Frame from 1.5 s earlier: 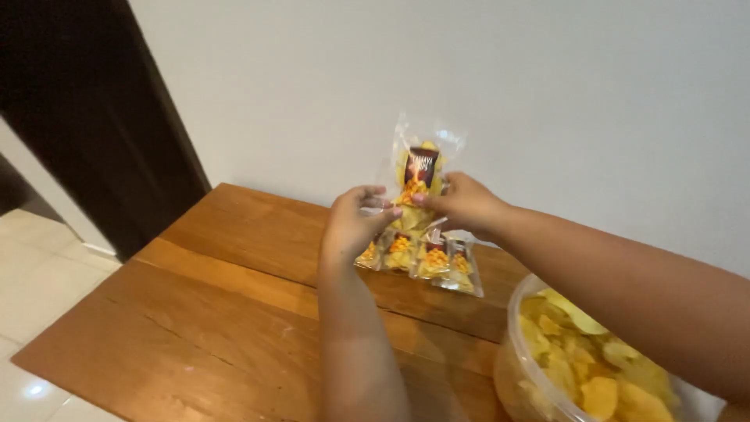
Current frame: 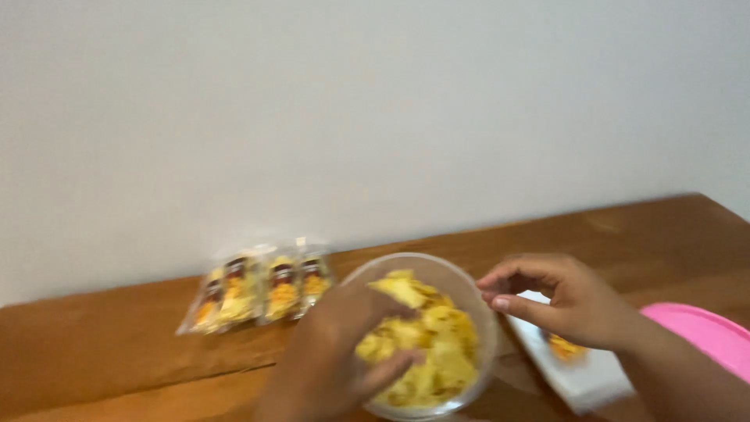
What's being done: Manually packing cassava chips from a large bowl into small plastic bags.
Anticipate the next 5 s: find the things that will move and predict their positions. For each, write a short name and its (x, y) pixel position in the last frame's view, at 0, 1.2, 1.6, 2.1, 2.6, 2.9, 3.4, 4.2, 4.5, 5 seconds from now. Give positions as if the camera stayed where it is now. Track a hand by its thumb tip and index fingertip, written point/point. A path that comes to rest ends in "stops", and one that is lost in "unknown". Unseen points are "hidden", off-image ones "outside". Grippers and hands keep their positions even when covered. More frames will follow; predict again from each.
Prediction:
clear labeled zip bag: (562, 342) (550, 250) (418, 235) (402, 272) (408, 248) (373, 247) (379, 238) (386, 239) (391, 237) (412, 232)
left hand: (418, 353)/(412, 316) (473, 371)/(458, 301) (486, 279)/(342, 170) (445, 325)/(417, 221) (484, 308)/(417, 221) (465, 291)/(434, 289) (455, 295)/(425, 296) (434, 299)/(434, 296) (440, 286)/(418, 288) (442, 293)/(430, 301)
right hand: (495, 303)/(478, 289) (561, 248)/(563, 252) (477, 275)/(455, 264) (516, 331)/(455, 280) (484, 240)/(485, 243) (443, 302)/(444, 276) (448, 304)/(442, 265) (435, 293)/(448, 289) (442, 283)/(443, 293) (453, 288)/(460, 301)

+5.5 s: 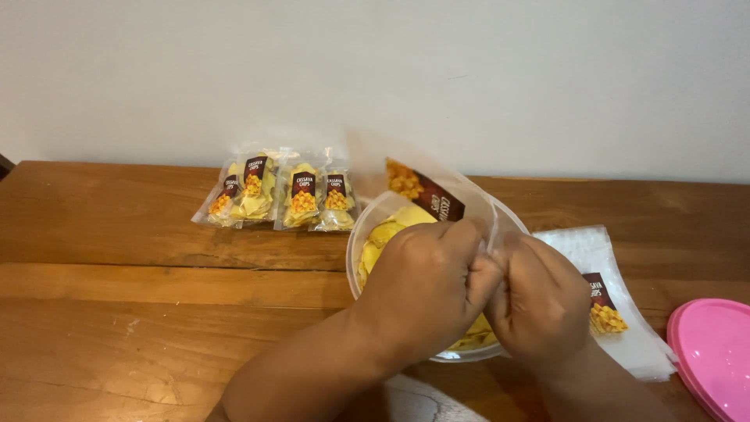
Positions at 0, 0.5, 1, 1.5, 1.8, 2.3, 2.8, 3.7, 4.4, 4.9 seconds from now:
clear labeled zip bag: (424, 191) (466, 194) (427, 202) (422, 263) (404, 252) (412, 248) (410, 235) (418, 214) (417, 225) (489, 245)
left hand: (485, 259)/(472, 255) (480, 277)/(464, 273) (494, 274)/(475, 261) (489, 260)/(528, 207) (478, 259)/(517, 214) (483, 255)/(526, 217) (490, 407)/(512, 199) (456, 233)/(496, 151) (502, 219)/(545, 191) (453, 234)/(499, 166)
right hand: (498, 261)/(516, 299) (491, 290)/(481, 257) (509, 270)/(495, 278) (533, 285)/(514, 317) (498, 261)/(501, 282) (516, 230)/(523, 254) (473, 283)/(498, 276) (539, 207)/(551, 206) (484, 291)/(478, 279) (555, 282)/(534, 268)

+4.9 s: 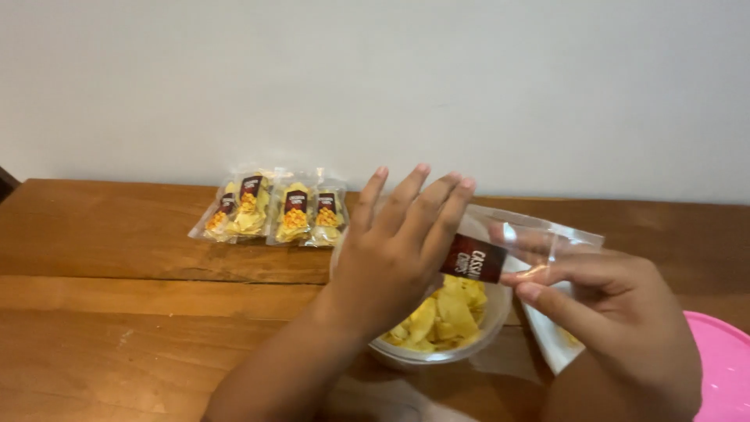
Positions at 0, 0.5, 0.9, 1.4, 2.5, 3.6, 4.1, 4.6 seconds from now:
clear labeled zip bag: (463, 256) (474, 247) (477, 203) (452, 221) outside (430, 411) (418, 413) (417, 406)
left hand: (432, 246)/(468, 185) (413, 234)/(433, 201) (405, 233)/(403, 215) (362, 222)/(349, 114) outside outside/(479, 410) outside/(455, 413) outside/(460, 399)
right hand: (521, 288)/(503, 276) (533, 259)/(528, 282) (544, 231)/(535, 235) (502, 260)/(489, 251) (449, 280)/(442, 242) (449, 255)/(441, 243) (439, 416)/(436, 421) (440, 351)/(432, 357)

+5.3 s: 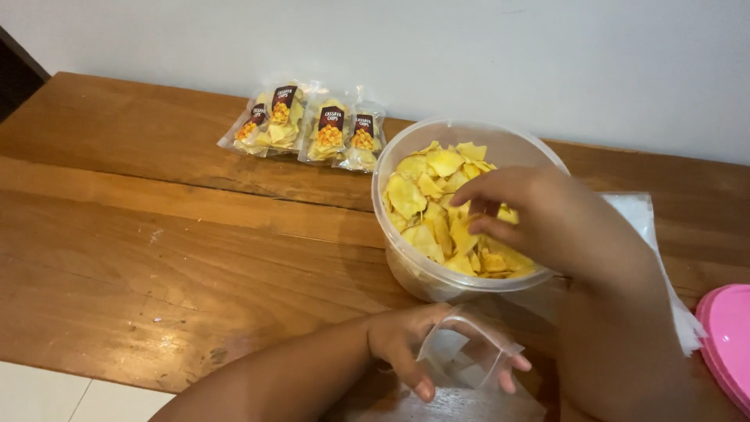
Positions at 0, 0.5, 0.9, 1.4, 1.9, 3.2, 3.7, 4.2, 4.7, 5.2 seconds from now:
clear labeled zip bag: (462, 355) (452, 333) (455, 331) (455, 339) (457, 349) (441, 333) (452, 329) (452, 318) (451, 329) (452, 334)
left hand: (428, 398)/(523, 364) (424, 372)/(511, 340) (418, 373)/(517, 338) (417, 376)/(517, 345) (416, 387)/(519, 356) (419, 365)/(498, 324) (413, 368)/(505, 321) (415, 354)/(503, 321) (412, 368)/(511, 330) (413, 377)/(511, 337)
right hand: (472, 228)/(456, 208) (482, 312)/(475, 301) (480, 184)/(478, 175) (470, 220)/(453, 193) (462, 245)/(435, 191) (470, 303)/(458, 294) (485, 396)/(521, 394) (452, 335)/(459, 339) (454, 206)/(449, 168) (450, 244)/(434, 192)

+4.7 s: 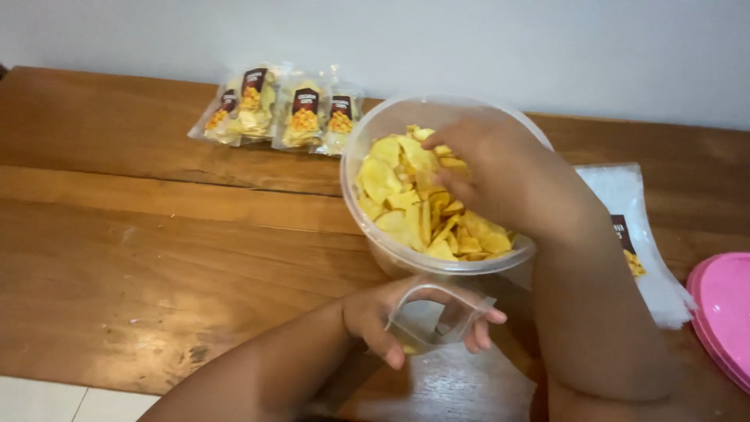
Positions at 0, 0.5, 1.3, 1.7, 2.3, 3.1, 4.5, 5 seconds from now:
clear labeled zip bag: (434, 319) (435, 323) (431, 324) (429, 330) (434, 344) (423, 347) (445, 341) (422, 341)
left hand: (392, 363)/(498, 316) (393, 371)/(498, 323) (393, 370)/(500, 325) (396, 369)/(483, 330) (386, 373)/(491, 348) (389, 371)/(494, 333) (413, 381)/(519, 347) (360, 351)/(482, 360)
right hand: (435, 187)/(428, 146) (434, 228)/(416, 174) (454, 186)/(445, 177) (436, 319)/(422, 304) (495, 231)/(490, 189) (459, 235)/(459, 190) (494, 198)/(505, 151) (470, 226)/(451, 189)

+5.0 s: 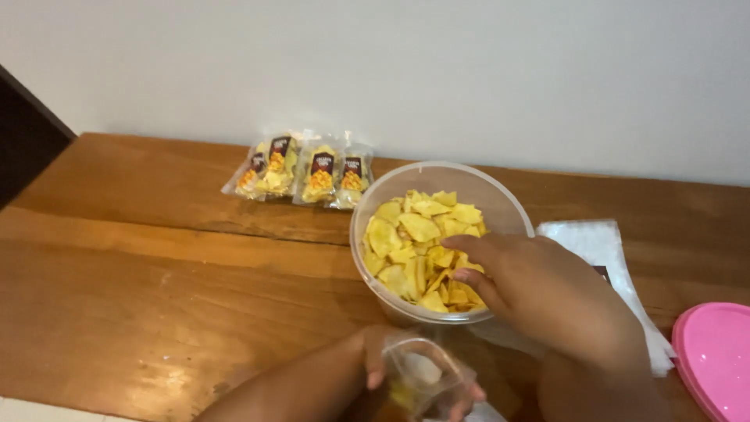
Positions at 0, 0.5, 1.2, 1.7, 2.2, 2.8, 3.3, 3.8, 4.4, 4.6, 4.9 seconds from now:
clear labeled zip bag: (424, 377) (420, 374) (430, 376) (433, 372) (437, 365) (426, 363) (468, 372) (434, 392) (437, 372) stops
yellow cassava chip: (418, 227) (418, 227) (416, 234) (431, 264) (463, 324) (420, 360) hidden hidden hidden hidden hidden
left hand: (369, 385)/(478, 398) (357, 375)/(465, 391) (377, 403)/(490, 398) (385, 399)/(493, 382) (398, 411)/(488, 373) (399, 402)/(466, 377) outside/(487, 400) outside/(475, 391) (409, 416)/(479, 369) (405, 414)/(476, 370) (406, 411)/(475, 368)
right hand: (464, 275)/(448, 243) (470, 268)/(454, 242) (419, 259)/(403, 225) (435, 240)/(415, 231) (491, 331)/(477, 324) outside/(446, 376) (495, 392)/(509, 398) (456, 407)/(462, 408) (457, 248)/(456, 220) (458, 247)/(459, 220) (490, 219)/(458, 201)

